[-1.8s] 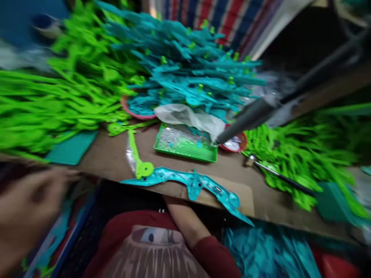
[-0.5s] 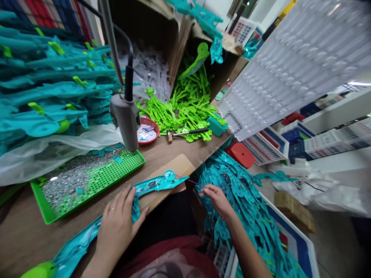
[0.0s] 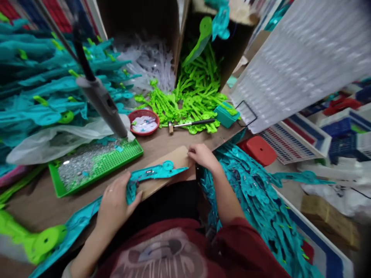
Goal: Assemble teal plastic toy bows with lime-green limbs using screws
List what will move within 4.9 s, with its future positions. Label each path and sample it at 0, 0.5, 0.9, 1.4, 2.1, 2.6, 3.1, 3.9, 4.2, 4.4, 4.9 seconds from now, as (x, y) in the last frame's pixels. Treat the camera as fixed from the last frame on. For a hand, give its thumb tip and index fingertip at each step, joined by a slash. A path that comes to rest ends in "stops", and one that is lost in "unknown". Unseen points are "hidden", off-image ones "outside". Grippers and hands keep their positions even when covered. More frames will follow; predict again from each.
teal plastic bow body: (128, 184) (125, 192) (131, 184) (109, 197) stops
lime-green ribbed limb half: hidden hidden hidden (175, 97) (111, 148) (125, 196) (136, 200) (140, 203) (139, 203) (138, 204) (139, 212)
left hand: (139, 194)/(130, 176) (137, 203)/(129, 183) (190, 110)/(185, 105) (169, 67)/(167, 67) (145, 163)/(133, 148) (132, 201)/(144, 189) (140, 209)/(143, 208) (152, 204)/(146, 213) (151, 205)/(144, 213) (153, 203)/(149, 208) (157, 201)/(151, 213)
right hand: (189, 154)/(191, 155) (205, 125)/(203, 129) (171, 176)/(157, 176) (171, 151)/(171, 149) (153, 153)/(151, 149) (135, 189)/(130, 191) (138, 195)/(137, 198) (142, 198)/(143, 199) (144, 199)/(144, 199) (145, 198)/(144, 198) (149, 198)/(145, 198)

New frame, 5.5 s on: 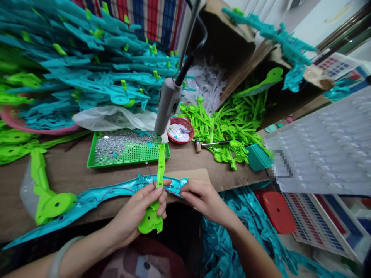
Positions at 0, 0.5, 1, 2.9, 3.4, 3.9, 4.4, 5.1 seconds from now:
lime-green ribbed limb half: (159, 188) (158, 193) (150, 188) hidden hidden (123, 239) (147, 194) (149, 190)
left hand: (166, 188)/(169, 187) (167, 200)/(158, 212) (156, 195)/(151, 209) (135, 217)/(149, 211) unknown
right hand: (179, 195)/(181, 202) (167, 195)/(162, 193) (161, 180)/(158, 181) unknown

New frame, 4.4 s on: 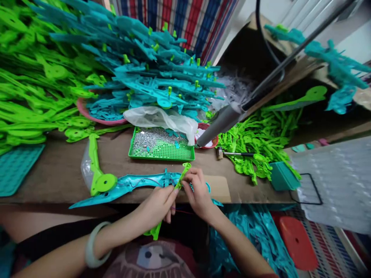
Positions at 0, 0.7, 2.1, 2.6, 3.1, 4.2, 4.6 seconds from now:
lime-green ribbed limb half: (177, 188) (178, 185) hidden hidden (231, 187) (212, 181) (213, 179)

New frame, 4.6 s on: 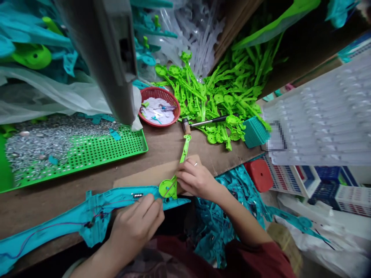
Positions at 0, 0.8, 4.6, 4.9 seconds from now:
lime-green ribbed limb half: (179, 167) (177, 171) (170, 172) (170, 172)
translucent plastic blade insert: hidden hidden (219, 143) (204, 136)
left hand: (160, 205)/(161, 207) (158, 206)/(159, 209) (142, 211)/(154, 195) (136, 212)/(150, 197)
right hand: (178, 180)/(176, 179) (171, 179)/(175, 180) (204, 151)/(205, 148) (206, 125)/(206, 134)

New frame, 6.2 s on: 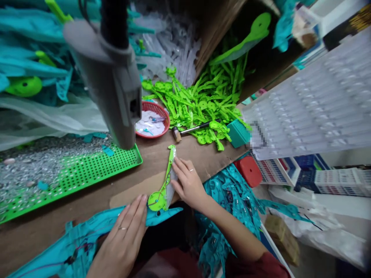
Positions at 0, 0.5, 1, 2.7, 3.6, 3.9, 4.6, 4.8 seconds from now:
lime-green limb cover half: hidden hidden hidden (223, 138) (204, 152) (201, 159) stops

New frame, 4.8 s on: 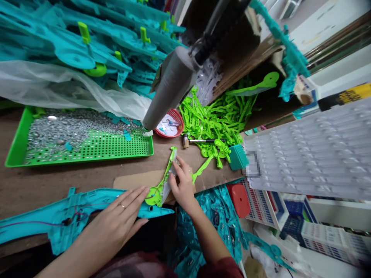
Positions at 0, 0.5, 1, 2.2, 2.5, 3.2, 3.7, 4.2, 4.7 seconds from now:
lime-green ribbed limb half: (165, 178) (165, 178) (165, 178) (165, 178) (165, 178) (165, 178) (170, 182) (174, 180) (172, 179)
translucent plastic blade insert: (169, 179) (170, 180) (170, 178) (174, 172) (174, 172) (174, 172) (175, 184) (180, 175) (178, 175)
lime-green limb cover half: (202, 168) (202, 168) (202, 168) (168, 177) (168, 176) (166, 178) (169, 179) (174, 174) (172, 174)
left hand: (146, 218)/(152, 197) (144, 217)/(152, 197) (143, 218)/(156, 201) (146, 217)/(147, 205) (146, 216)/(148, 202) (131, 215)/(152, 202) (151, 220)/(155, 202) (168, 187)/(166, 185) (170, 188)/(167, 186)
right hand: (172, 174)/(170, 160) (173, 175)/(170, 163) (176, 176)/(172, 166) (159, 216)/(161, 197) (158, 214)/(161, 196) (168, 160)/(173, 151) (181, 156)/(170, 159) (185, 150)/(176, 154) (180, 148)/(176, 157)

